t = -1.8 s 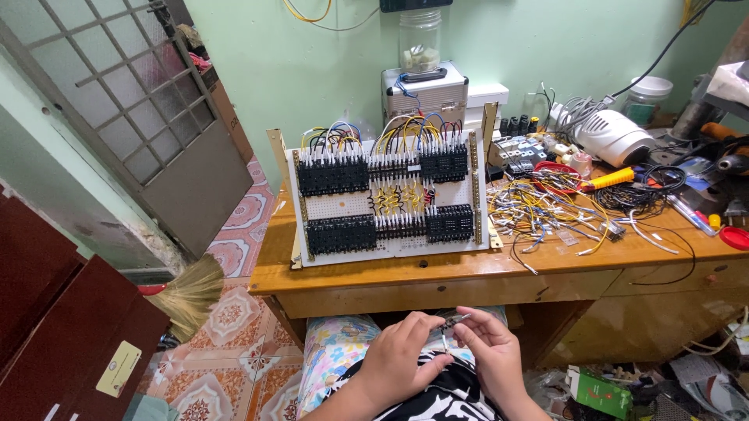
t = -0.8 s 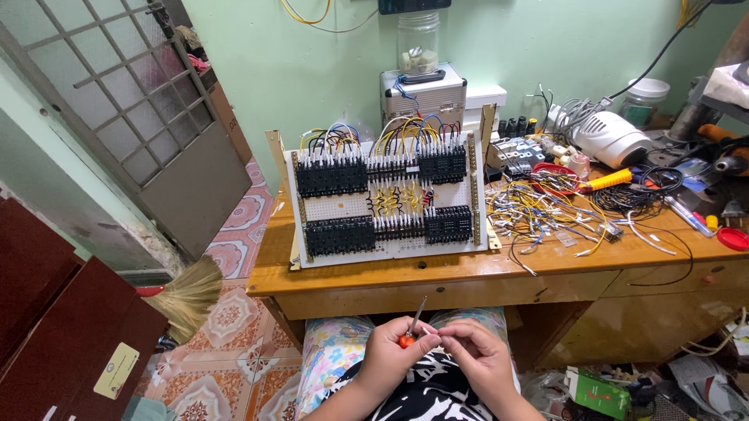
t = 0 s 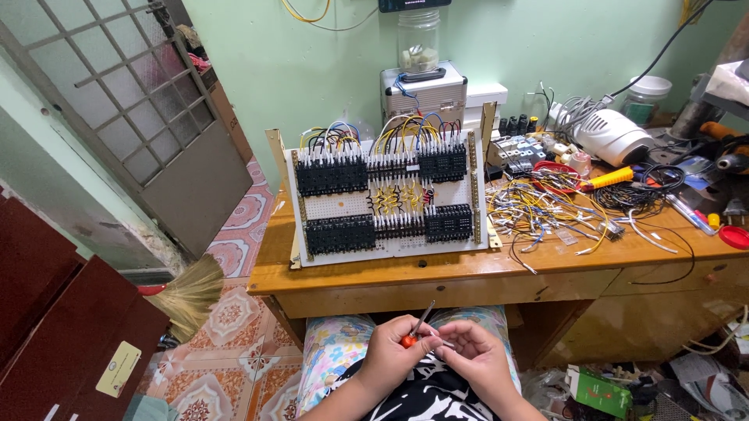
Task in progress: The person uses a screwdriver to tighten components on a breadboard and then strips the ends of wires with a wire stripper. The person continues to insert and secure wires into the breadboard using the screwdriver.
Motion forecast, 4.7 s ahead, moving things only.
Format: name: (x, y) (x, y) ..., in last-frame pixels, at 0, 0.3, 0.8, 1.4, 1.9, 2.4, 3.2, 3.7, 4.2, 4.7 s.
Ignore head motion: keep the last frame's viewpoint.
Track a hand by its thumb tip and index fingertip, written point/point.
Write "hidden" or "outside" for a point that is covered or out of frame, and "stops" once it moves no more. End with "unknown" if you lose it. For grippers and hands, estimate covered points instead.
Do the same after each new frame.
left hand: (439, 340)/(432, 340) (441, 348)/(436, 343) (436, 333)/(432, 333) (437, 338)/(432, 327) (433, 331)/(430, 321) (433, 333)/(430, 322) (433, 334)/(431, 322) (435, 336)/(432, 329) (438, 342)/(435, 332) (440, 346)/(426, 335)
right hand: (438, 351)/(441, 333) (434, 356)/(435, 334) (435, 349)/(440, 337) (441, 344)/(441, 337) (438, 345)/(438, 333) (438, 343)/(435, 330) (436, 349)/(443, 347) (440, 331)/(428, 333) (443, 334)/(443, 326) (437, 328)/(435, 320)

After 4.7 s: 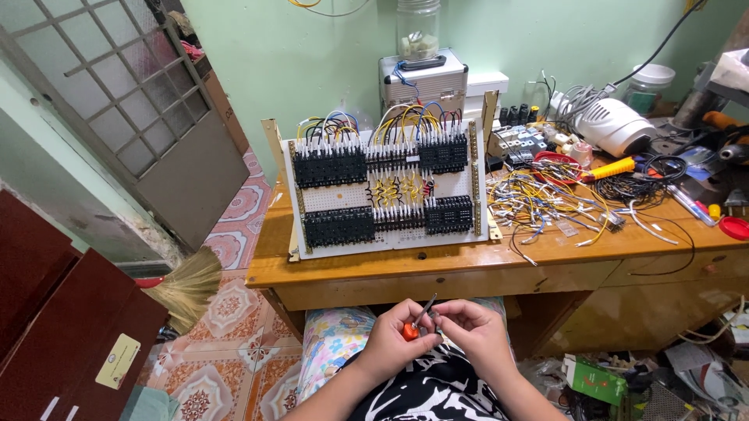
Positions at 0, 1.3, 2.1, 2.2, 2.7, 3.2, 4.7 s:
orange and blue screwdriver: (412, 329) (404, 313) (405, 313) (402, 309) (391, 287) (399, 192) hidden
short black wire with white ends: (437, 323) (434, 178) (431, 179) (431, 178) (431, 180) (431, 181) hidden
left hand: (440, 339)/(426, 327) (411, 324)/(415, 302) (412, 324)/(411, 294) (411, 319)/(405, 295) (387, 306)/(392, 280) (395, 199)/(375, 181) (450, 180)/(474, 151)
right hand: (437, 320)/(435, 313) (435, 180)/(452, 178) (434, 175)/(453, 170) (434, 175)/(452, 168) (434, 174)/(455, 169) (434, 176)/(458, 167) (434, 160)/(446, 159)

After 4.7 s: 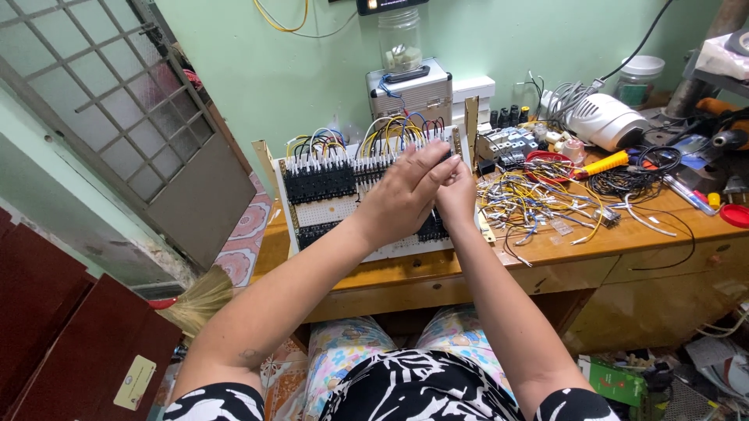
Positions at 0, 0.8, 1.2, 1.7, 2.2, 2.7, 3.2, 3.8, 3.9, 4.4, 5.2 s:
orange and blue screwdriver: hidden (444, 157) (426, 173) (435, 184) (424, 191) (417, 199) (418, 213) (427, 221) (425, 224) (417, 222) (424, 226)
left hand: (437, 189)/(457, 159) (436, 178)/(449, 163) (438, 184)/(447, 171) (443, 188)/(442, 171) (435, 197)/(435, 173) (421, 210)/(415, 189) (423, 223)/(419, 202) (434, 230)/(433, 208) (434, 230)/(433, 211) (425, 231)/(422, 211) (434, 231)/(433, 211)
right hand: (424, 169)/(436, 167) (429, 181)/(446, 174) (432, 178)/(443, 175) (432, 185)/(446, 175) (436, 214)/(443, 205) (433, 210)/(435, 202) stops

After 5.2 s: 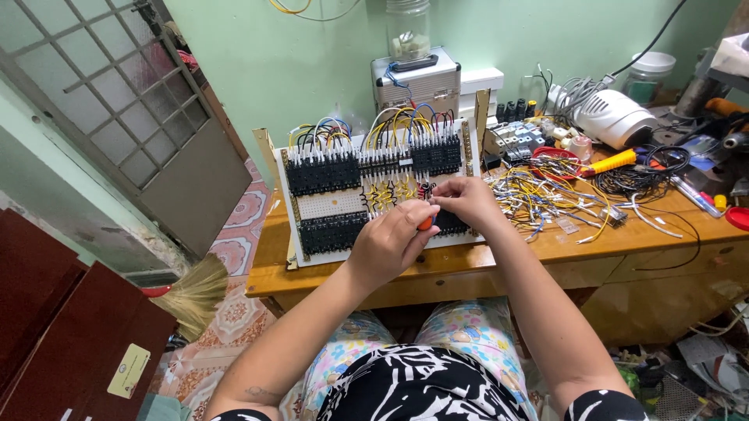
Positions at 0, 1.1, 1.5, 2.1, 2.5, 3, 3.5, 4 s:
orange and blue screwdriver: (427, 221) (432, 213) (417, 216) (433, 218) (444, 221) (432, 225) (420, 229) (407, 234)
left hand: (437, 227)/(438, 207) (435, 230)/(455, 211) (430, 229)/(439, 215) (456, 239)/(452, 229) (458, 235)/(461, 210) (456, 233)/(450, 202) (423, 241)/(409, 216) (410, 247)/(402, 222)

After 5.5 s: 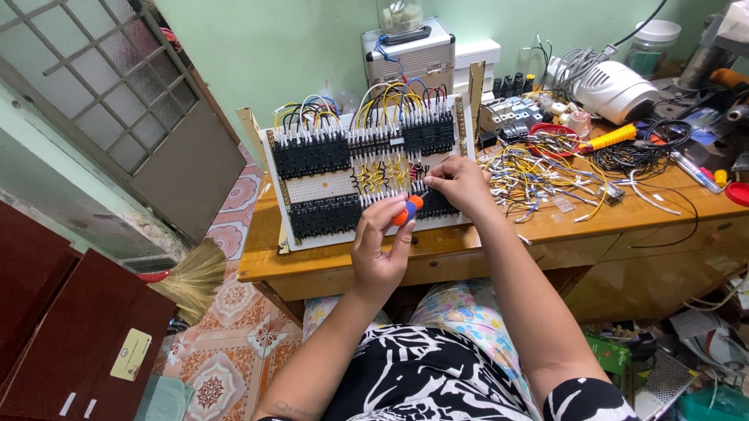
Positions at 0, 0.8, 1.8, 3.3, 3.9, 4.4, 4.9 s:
orange and blue screwdriver: (413, 205) (428, 212) (431, 211) (427, 204) (429, 209) stops
left hand: (411, 223)/(402, 204) (444, 237)/(442, 213) (448, 232)/(457, 213) (443, 226)/(443, 198) (446, 232)/(453, 211) (450, 235)/(453, 211) (436, 234)/(452, 213)

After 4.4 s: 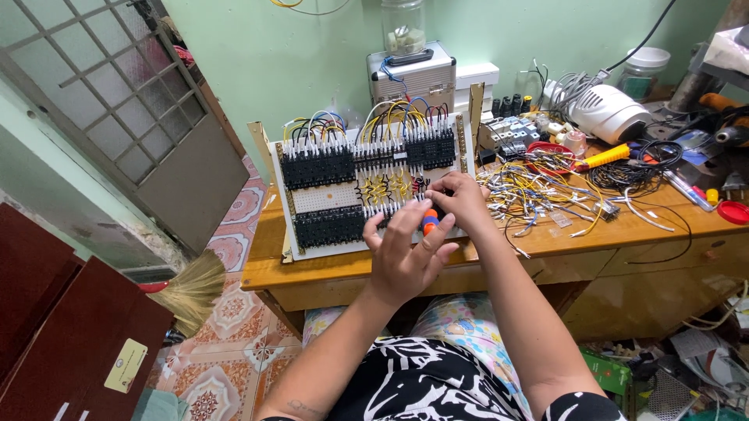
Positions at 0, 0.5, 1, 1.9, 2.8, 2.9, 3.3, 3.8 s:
left hand: (449, 243)/(453, 218) (436, 242)/(451, 221) (438, 237)/(456, 229) (438, 238)/(455, 226) (437, 238)/(453, 226) (435, 237)/(455, 226) (453, 238)/(457, 217) (442, 239)/(460, 221)

